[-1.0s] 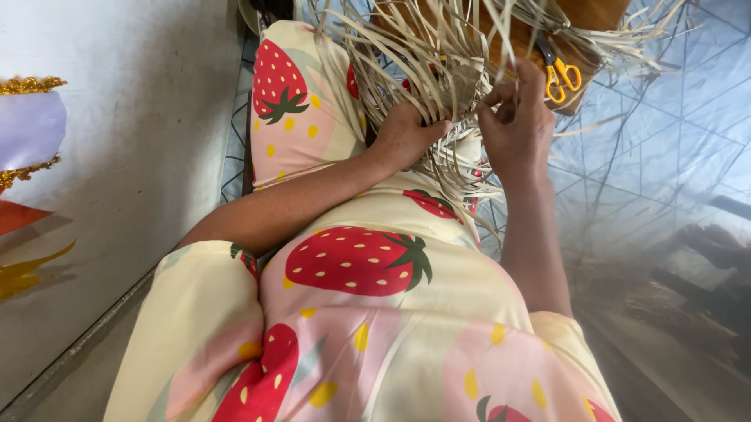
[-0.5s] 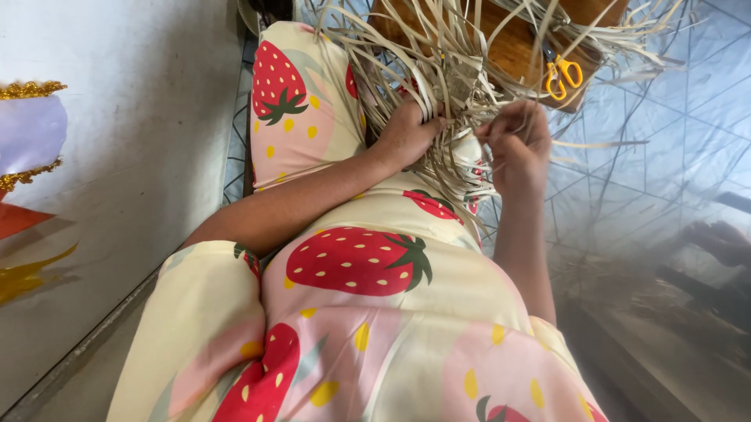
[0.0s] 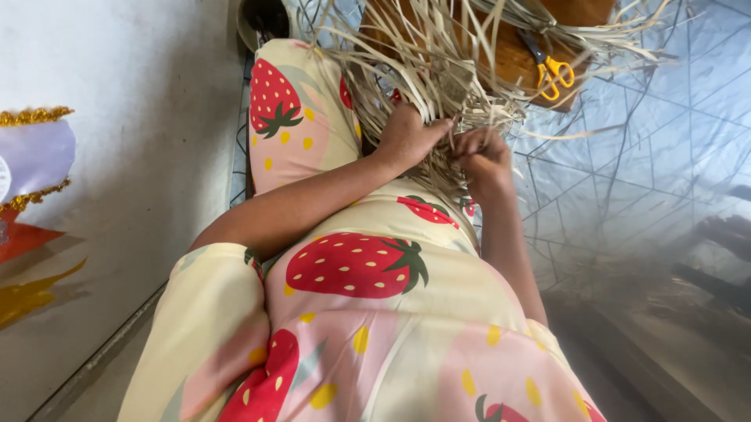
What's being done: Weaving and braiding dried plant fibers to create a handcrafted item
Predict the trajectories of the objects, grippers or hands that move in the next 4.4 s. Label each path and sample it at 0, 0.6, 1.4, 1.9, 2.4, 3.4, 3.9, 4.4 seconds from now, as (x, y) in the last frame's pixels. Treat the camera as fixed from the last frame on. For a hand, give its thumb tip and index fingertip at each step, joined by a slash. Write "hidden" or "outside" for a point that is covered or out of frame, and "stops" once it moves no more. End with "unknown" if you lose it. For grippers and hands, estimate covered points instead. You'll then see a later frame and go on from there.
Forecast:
partly woven bundle of dried plant fibers: (449, 88) (466, 81) (450, 93) (450, 91) (452, 95) (461, 105) stops
left hand: (446, 116)/(435, 123) (454, 110)/(444, 112) (452, 125)/(452, 111) (454, 120)/(441, 129) (452, 120)/(428, 142) (455, 128)/(423, 142) (457, 135)/(437, 146) (455, 129)/(422, 144)
right hand: (465, 159)/(475, 149) (495, 134)/(496, 131) (452, 135)/(459, 124) (453, 144)/(450, 151) (457, 124)/(468, 115) (452, 165)/(455, 158) (461, 135)/(460, 130) (487, 137)/(496, 116)

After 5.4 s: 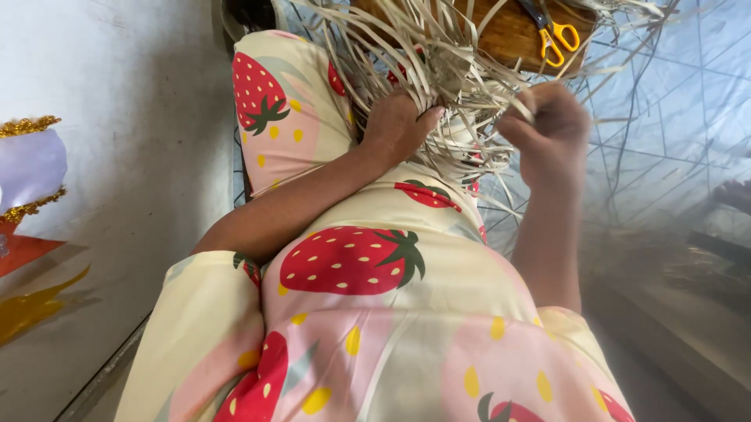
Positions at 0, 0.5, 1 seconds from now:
partly woven bundle of dried plant fibers: (448, 77) (448, 80) (467, 82)
left hand: (438, 110)/(426, 109) (448, 98)/(434, 112) (465, 111)/(453, 108)
right hand: (491, 130)/(517, 118) (448, 118)/(463, 120) (454, 127)/(454, 126)

